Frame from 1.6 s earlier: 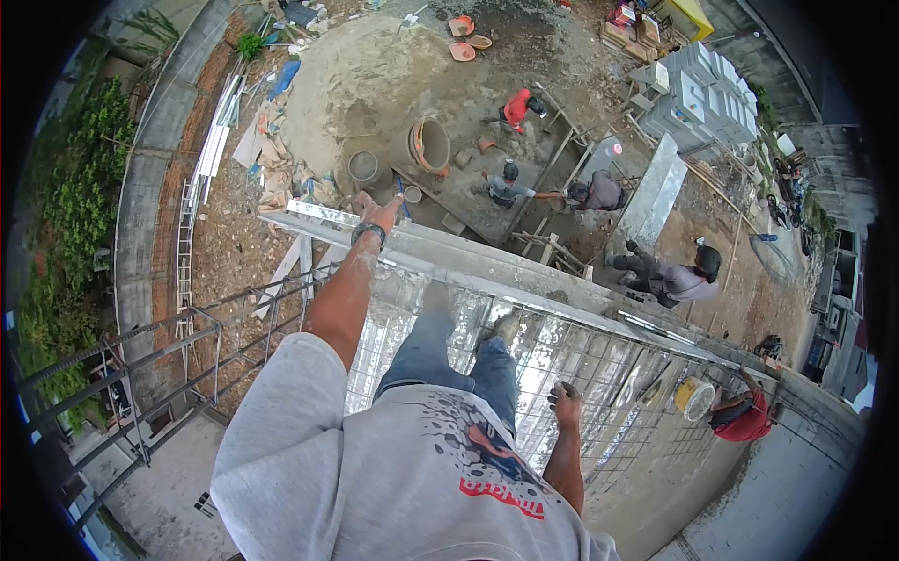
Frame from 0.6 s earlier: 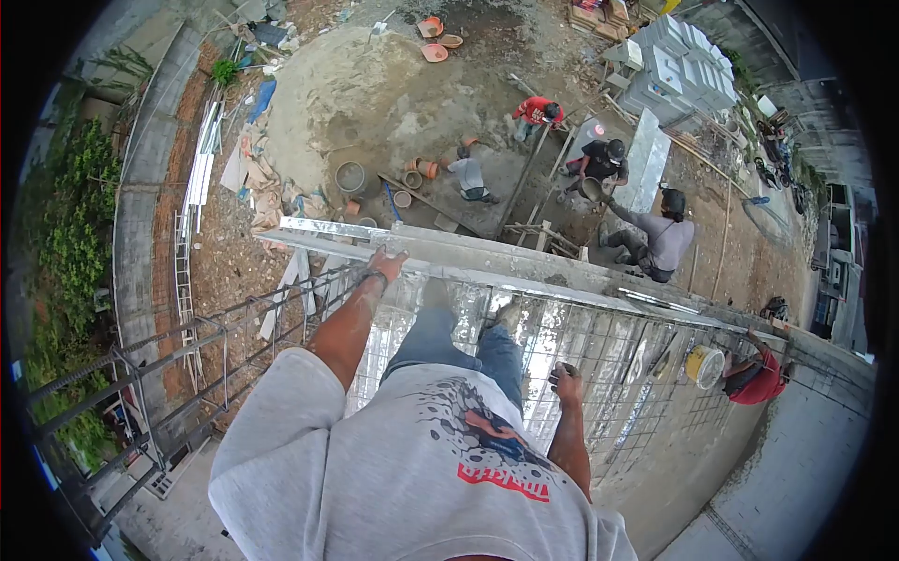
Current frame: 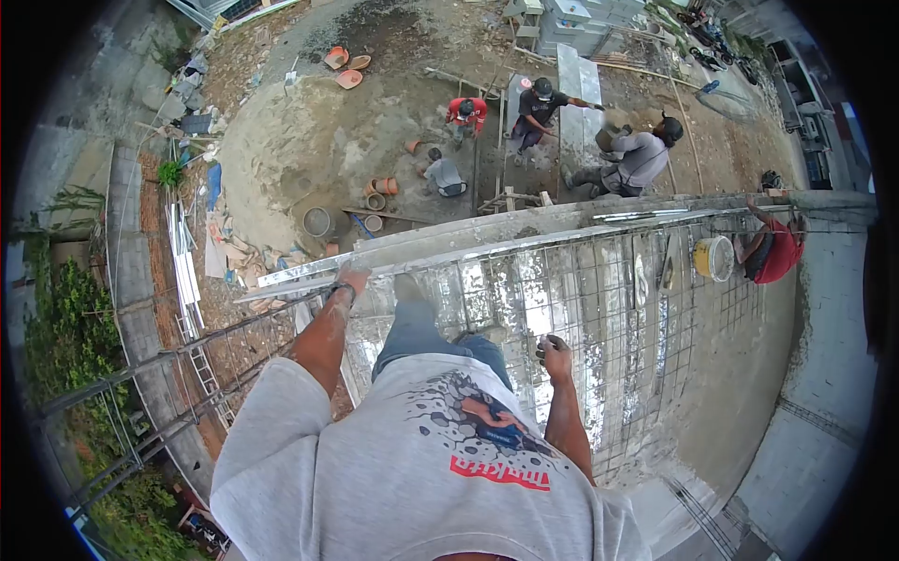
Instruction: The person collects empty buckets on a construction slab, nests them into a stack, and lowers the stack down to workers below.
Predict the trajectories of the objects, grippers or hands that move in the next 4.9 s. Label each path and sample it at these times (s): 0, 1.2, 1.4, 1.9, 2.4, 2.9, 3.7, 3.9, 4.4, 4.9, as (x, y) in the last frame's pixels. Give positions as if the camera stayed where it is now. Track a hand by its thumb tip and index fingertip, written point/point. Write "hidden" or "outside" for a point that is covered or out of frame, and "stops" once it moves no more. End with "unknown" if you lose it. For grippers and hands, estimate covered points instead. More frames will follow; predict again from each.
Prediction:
gray cement-coated bucket: hidden hidden hidden hidden hidden hidden (829, 338) (829, 338) (805, 322) (780, 310)
left hand: (375, 269)/(351, 261) (556, 304)/(539, 295) (581, 294)/(565, 291) (675, 303)/(664, 286) (690, 321)/(681, 307) (717, 330)/(708, 316) (737, 307)/(726, 297) (747, 306)/(738, 295) (727, 323)/(717, 318) (732, 330)/(726, 326)
right hand: (544, 340)/(547, 337) (556, 467)/(549, 467) (568, 453)/(560, 454) (654, 441)/(647, 440) (635, 445)/(627, 447) (706, 427)/(702, 428) (738, 383)/(734, 385) (746, 363)/(741, 365) (738, 331)/(739, 329) (724, 339)/(723, 336)

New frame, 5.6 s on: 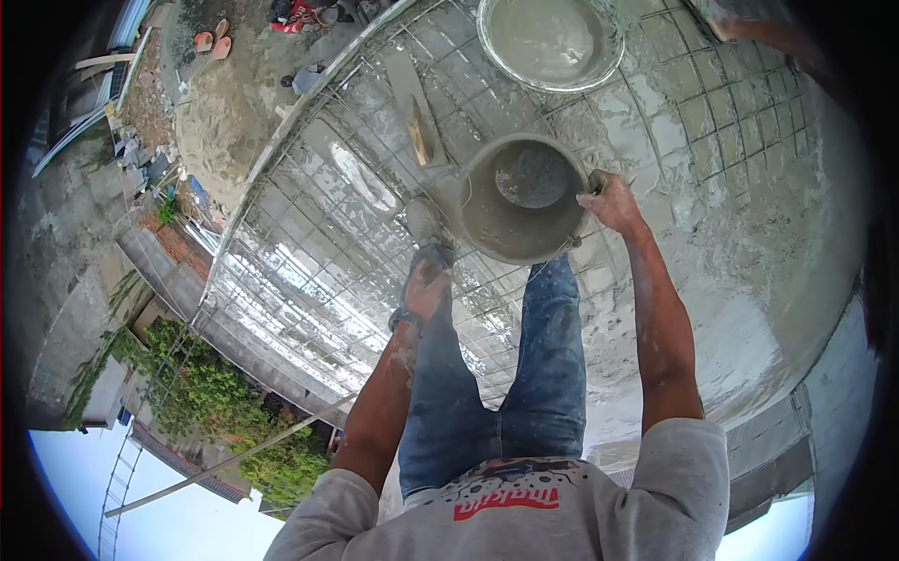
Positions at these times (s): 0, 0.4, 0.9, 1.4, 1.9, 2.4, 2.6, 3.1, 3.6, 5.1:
gray cement-coated bucket: (520, 196) (375, 240) (509, 263) (563, 232) (538, 227) (547, 213) (559, 193) (535, 171) (355, 183) (432, 131)
brownish cement-coated bucket: hidden hidden hidden outside outside (686, 207) (685, 202) (652, 199) (518, 229) (490, 201)
left hand: (445, 273)/(435, 258) (390, 261)/(374, 241) (437, 259)/(427, 240) (446, 236)/(441, 221) (430, 234)/(429, 232) (451, 239)/(451, 237) (462, 226)/(468, 223) (477, 197)/(458, 199) (438, 203)/(431, 199) (453, 207)/(435, 199)
right hand: (579, 199)/(586, 182) (487, 228)/(497, 205) (511, 233)/(516, 218) (589, 208)/(594, 211) (616, 218)/(615, 223) (660, 235)/(678, 220) (678, 238)/(688, 216) (666, 218)/(666, 197) (578, 216)/(571, 202) (534, 230)/(545, 229)

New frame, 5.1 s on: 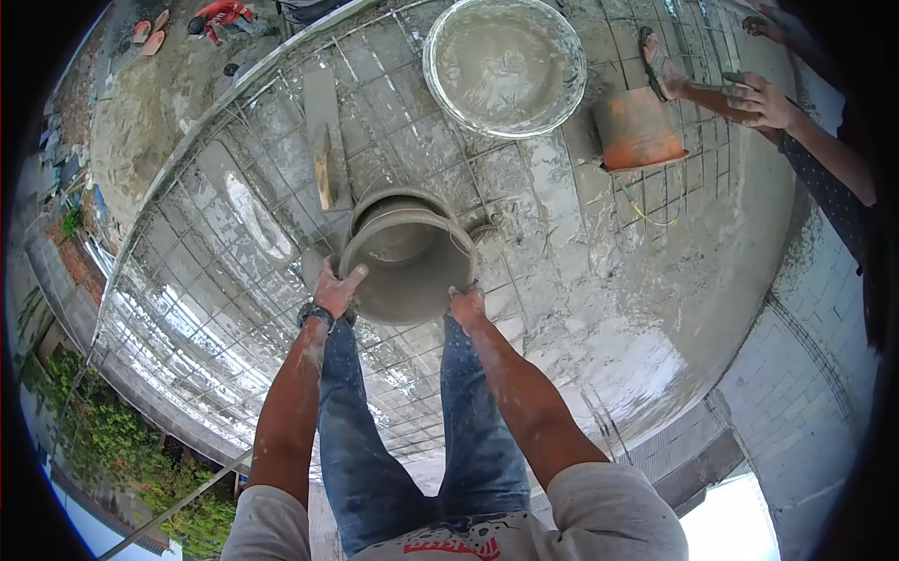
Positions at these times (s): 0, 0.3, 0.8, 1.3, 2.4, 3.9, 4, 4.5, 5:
gray cement-coated bucket: (393, 203) (407, 197) (403, 204) (395, 200) (359, 228) (404, 198) (405, 197) (390, 202) (364, 250)
brownish cement-coated bucket: (409, 264) (421, 257) (437, 258) (439, 250) (360, 249) (441, 206) (445, 205) (402, 210) (387, 256)
orange bucket with yellow handle: (636, 130) (636, 130) (662, 135) (648, 130) (416, 283) (419, 270) (419, 268) (431, 260) (416, 259)
cement-smeared orange bucket: hidden hidden hidden hidden hidden (608, 177) (600, 175) (582, 225) (468, 266)
left hand: (363, 268)/(340, 253) (362, 257)/(343, 254) (346, 258)/(334, 255) (353, 259)/(339, 256) (350, 284)/(344, 270) (358, 277)/(355, 265) (358, 278)/(354, 264) (372, 267)/(352, 256) (379, 252)/(350, 255)
right hand: (449, 288)/(460, 286) (492, 265)/(505, 249) (639, 148)/(645, 159) (648, 149)/(653, 156) (351, 318)/(368, 309) (595, 196)/(621, 174) (573, 202)/(593, 187) (611, 273)/(614, 268) (478, 363)/(479, 339)

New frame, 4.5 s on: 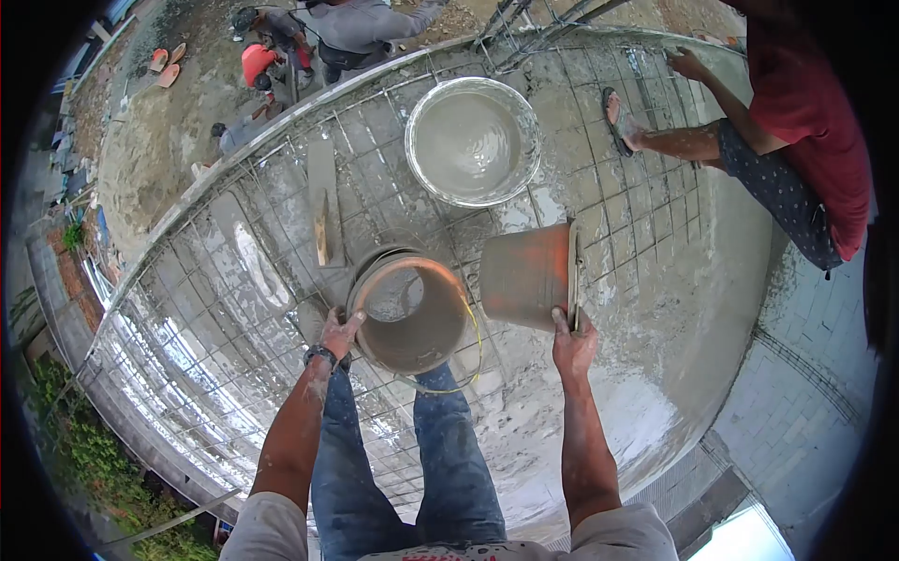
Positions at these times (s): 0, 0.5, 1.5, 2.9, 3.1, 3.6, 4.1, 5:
gray cement-coated bucket: (377, 261) (353, 300) (371, 280) (389, 271) (392, 271) (393, 272) (378, 279) (358, 287)
brownish cement-coated bucket: (385, 266) (375, 304) (377, 285) (400, 276) (402, 278) (400, 279) (392, 284) (371, 290)
orange bucket with yellow handle: (410, 313) (394, 311) (387, 292) (407, 283) (409, 284) (408, 284) (401, 290) (383, 294)
cement-smeared orange bucket: (531, 276) (436, 312) (430, 308) (451, 297) (453, 298) (451, 297) (445, 301) (394, 298)
bright orange bucket: hidden hidden hidden (634, 129) (634, 129) (544, 257) (570, 302) (421, 312)
left hand: (359, 315)/(343, 306) (365, 301)/(341, 304) (388, 324)/(355, 293) (424, 309)/(378, 279) (426, 309)/(375, 281) (425, 306)/(376, 280) (423, 310)/(370, 283) (389, 321)/(357, 297)
right hand: (557, 314)/(561, 310) (446, 395)/(445, 373) (411, 385)/(404, 357) (569, 235)/(602, 209) (586, 206)/(614, 177) (530, 280)/(541, 274) (571, 332)/(581, 324) (389, 341)/(401, 336)

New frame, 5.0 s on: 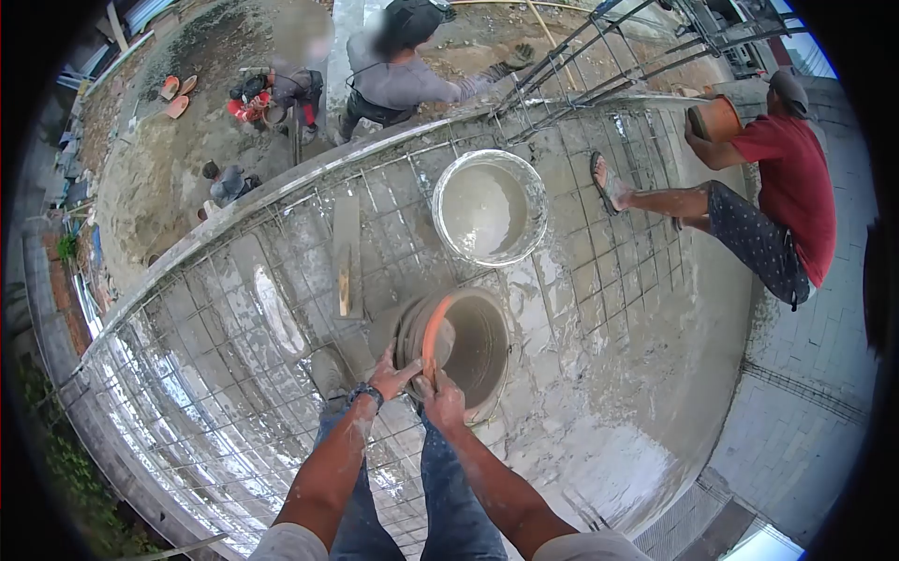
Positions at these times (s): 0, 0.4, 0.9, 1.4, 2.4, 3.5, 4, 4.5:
gray cement-coated bucket: (392, 334) (398, 329) (415, 322) (422, 318) (427, 313) (406, 337) (385, 356) (184, 480)
brownish cement-coated bucket: (405, 337) (406, 334) (426, 327) (430, 324) hidden (432, 337) (422, 355) (207, 474)
orange bucket with yellow handle: (416, 341) (413, 338) (434, 332) (434, 329) hidden (447, 337) (438, 354) (219, 475)
cement-smeared orange bucket: (426, 345) (421, 343) (441, 337) (442, 334) hidden (460, 338) (453, 353) (230, 477)
bright orange bucket: (462, 352) (465, 357) (488, 346) (494, 342) (497, 337) (477, 338) (458, 357) (198, 513)
cement-smeared orange bucket with yellow handle: (716, 119) (716, 119) (716, 119) (716, 119) (577, 322) (510, 329) (457, 358) (167, 543)
left hand: (423, 365)/(386, 345) (427, 362)/(380, 346) (454, 349)/(419, 338) (440, 351)/(445, 346) (452, 343)/(405, 331) (458, 366)/(411, 359) (426, 360)/(398, 367) (221, 486)/(219, 471)
right hand: (423, 382)/(433, 379) (414, 389)/(424, 384) (442, 377)/(449, 369) (443, 378)/(449, 369) (554, 319)/(582, 301) (493, 337)/(495, 339) (440, 346)/(458, 342) (225, 498)/(235, 468)

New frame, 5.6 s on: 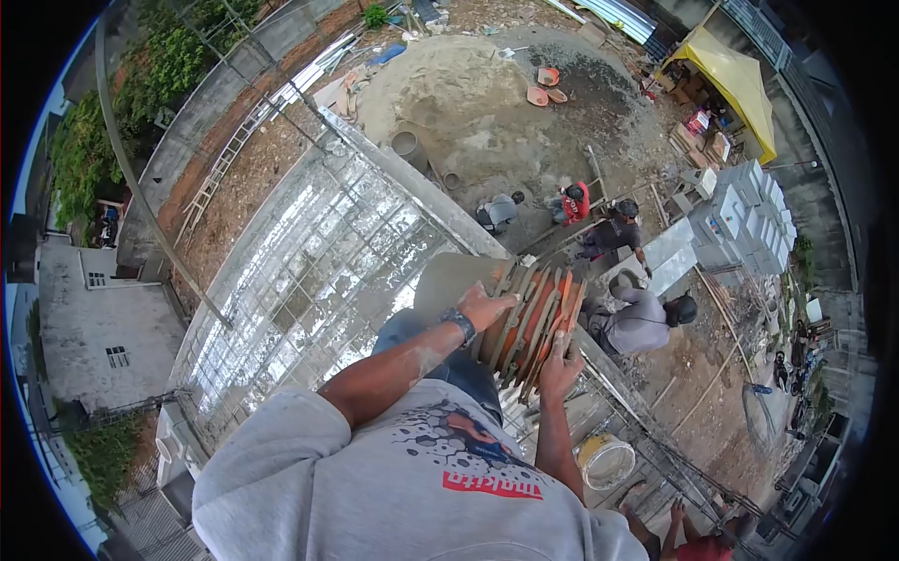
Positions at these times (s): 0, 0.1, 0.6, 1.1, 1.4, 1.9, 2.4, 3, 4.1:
gray cement-coated bucket: (449, 288) (451, 264) (404, 74) outside (455, 130) stops
brownish cement-coated bucket: (499, 311) (498, 289) (433, 87) outside hidden hidden hidden hidden hidden
orange bucket with yellow handle: (520, 321) (519, 299) (450, 91) outside hidden hidden hidden hidden hidden
cement-smeared orange bucket: (538, 328) (538, 307) (465, 92) outside hidden hidden hidden hidden hidden
bright orange bucket: (553, 334) (555, 314) (481, 92) outside hidden hidden hidden hidden hidden
cement-smeared orange bucket with yellow handle: (569, 337) (570, 318) (495, 90) outside hidden hidden hidden hidden hidden
left hand: (517, 302)/(488, 293) (518, 283)/(488, 273) (453, 66)/(441, 81) (344, 6)/(341, 13) (314, 144)/(304, 159) (332, 121)/(323, 126) (354, 184)/(352, 176) (344, 199)/(345, 193) (396, 371)/(406, 348)
right hand: (562, 335)/(556, 338) (562, 317)/(556, 322) (485, 90)/(485, 100) outside (405, 89)/(411, 92) (436, 164)/(436, 169) (453, 338)/(449, 342) (396, 358)/(399, 359) (327, 481)/(327, 478)

